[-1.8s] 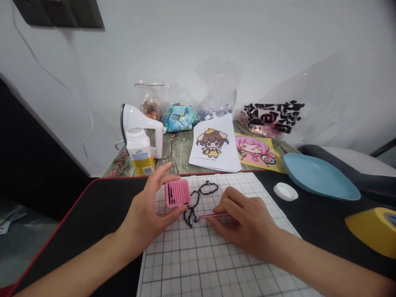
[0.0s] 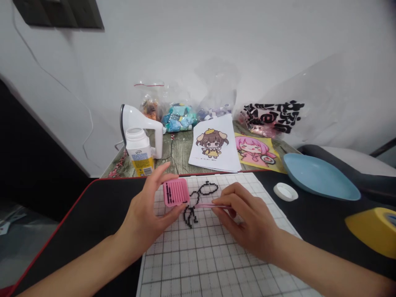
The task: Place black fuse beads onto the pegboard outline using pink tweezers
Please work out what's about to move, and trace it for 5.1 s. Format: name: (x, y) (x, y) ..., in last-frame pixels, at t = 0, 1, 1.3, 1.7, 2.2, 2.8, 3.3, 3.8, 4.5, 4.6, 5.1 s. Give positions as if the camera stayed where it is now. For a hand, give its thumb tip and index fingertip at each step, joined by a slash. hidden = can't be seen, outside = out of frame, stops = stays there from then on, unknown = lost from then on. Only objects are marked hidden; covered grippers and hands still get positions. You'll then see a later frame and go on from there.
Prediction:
pink ridged bead tray: (176, 192) (178, 195) (185, 204) (187, 207) (186, 207) (184, 203) (177, 195) stops
pink tweezers: (212, 206) (214, 214) (209, 210) (203, 212) (204, 212) (209, 209) (212, 212) (215, 214) stops
left hand: (182, 201)/(169, 163) (183, 205)/(172, 165) (191, 219)/(179, 170) (193, 222)/(183, 173) (192, 221)/(182, 173) (189, 216)/(180, 171) (184, 205)/(173, 166) stops
right hand: (218, 208)/(216, 206) (211, 213)/(218, 213) (219, 212)/(210, 207) (216, 216)/(203, 210) (218, 215)/(205, 210) (219, 213)/(212, 208) (216, 214)/(216, 211) (213, 214)/(218, 214) (212, 214)/(221, 215) stops

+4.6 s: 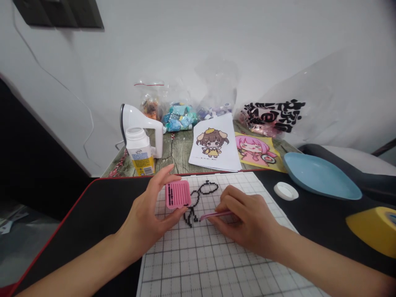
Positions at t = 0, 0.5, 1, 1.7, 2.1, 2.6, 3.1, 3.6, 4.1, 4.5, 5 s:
pink ridged bead tray: (178, 195) (177, 195) (180, 197) (189, 209) (190, 210) (184, 201) (180, 197) (185, 205) (182, 200) (180, 197) (180, 197)
pink tweezers: (216, 214) (215, 215) (215, 210) (204, 213) (204, 213) (211, 208) (217, 209) (216, 213) stops
left hand: (182, 204)/(173, 165) (183, 205)/(172, 165) (184, 208)/(174, 167) (195, 224)/(186, 175) (194, 225)/(186, 175) (189, 214)/(178, 169) (185, 208)/(174, 166) (188, 218)/(180, 171) (188, 212)/(178, 169) (185, 208)/(173, 166) (184, 207)/(173, 166)
right hand: (211, 214)/(221, 215) (210, 215)/(219, 214) (215, 211)/(218, 207) (216, 216)/(202, 210) (217, 216)/(203, 212) (218, 211)/(212, 207) (216, 211)/(219, 210) (214, 215)/(221, 214) stops

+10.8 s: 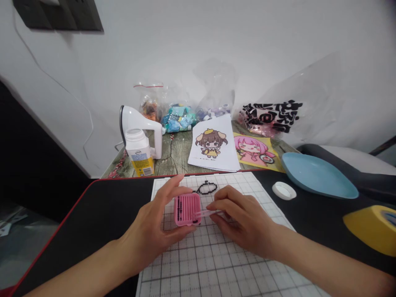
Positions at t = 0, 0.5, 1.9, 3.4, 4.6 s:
pink ridged bead tray: (187, 209) (190, 213) (178, 197) stops
pink tweezers: (209, 213) (204, 211) (217, 217) (216, 214) (221, 214)
left hand: (192, 223)/(182, 175) (196, 228)/(187, 176) (184, 208)/(170, 166) stops
right hand: (215, 213)/(209, 210) (216, 214)/(202, 207) (207, 219)/(222, 215) (209, 215)/(219, 213) (207, 215)/(226, 214)

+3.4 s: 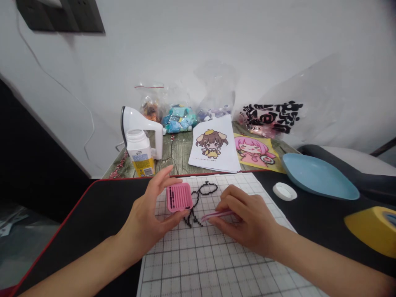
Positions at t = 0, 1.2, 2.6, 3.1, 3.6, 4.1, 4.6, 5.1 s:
pink ridged bead tray: (179, 197) (180, 198) (194, 220) (174, 189) (175, 191) (176, 192) (193, 216) (194, 219)
pink tweezers: (217, 214) (222, 215) (209, 208) (220, 212) (221, 216) (220, 215) (209, 209) (207, 210)
left hand: (186, 209)/(171, 167) (185, 209)/(171, 167) (201, 243)/(190, 182) (181, 198)/(162, 162) (182, 200)/(163, 162) (182, 201)/(164, 163) (199, 237)/(185, 178) (200, 240)/(188, 180)
right hand: (210, 216)/(220, 214) (208, 216)/(227, 214) (219, 210)/(210, 208) (211, 211)/(226, 211) (207, 218)/(226, 214) (207, 216)/(224, 213) (219, 211)/(209, 207) (217, 211)/(208, 208)

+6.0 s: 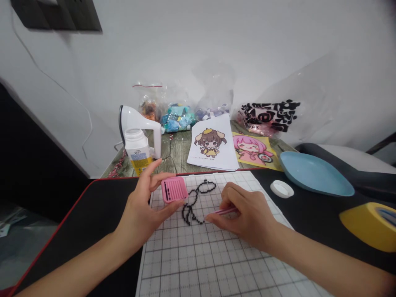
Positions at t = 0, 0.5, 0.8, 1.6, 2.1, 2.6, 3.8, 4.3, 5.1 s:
pink ridged bead tray: (174, 190) (175, 190) (176, 191) (190, 212) (192, 214) (187, 206) (175, 190) stops
pink tweezers: (220, 213) (220, 213) (220, 214) (208, 207) (205, 207) (209, 204) (218, 209) stops
left hand: (182, 198)/(161, 161) (182, 200)/(161, 161) (183, 200)/(162, 162) (197, 232)/(182, 175) (198, 236)/(184, 177) (193, 222)/(179, 172) (179, 201)/(165, 163) stops
right hand: (206, 213)/(227, 210) (204, 216)/(226, 212) (205, 217)/(225, 211) (217, 209)/(209, 204) (214, 210)/(206, 207) (220, 206)/(212, 201) (209, 210)/(223, 209) stops

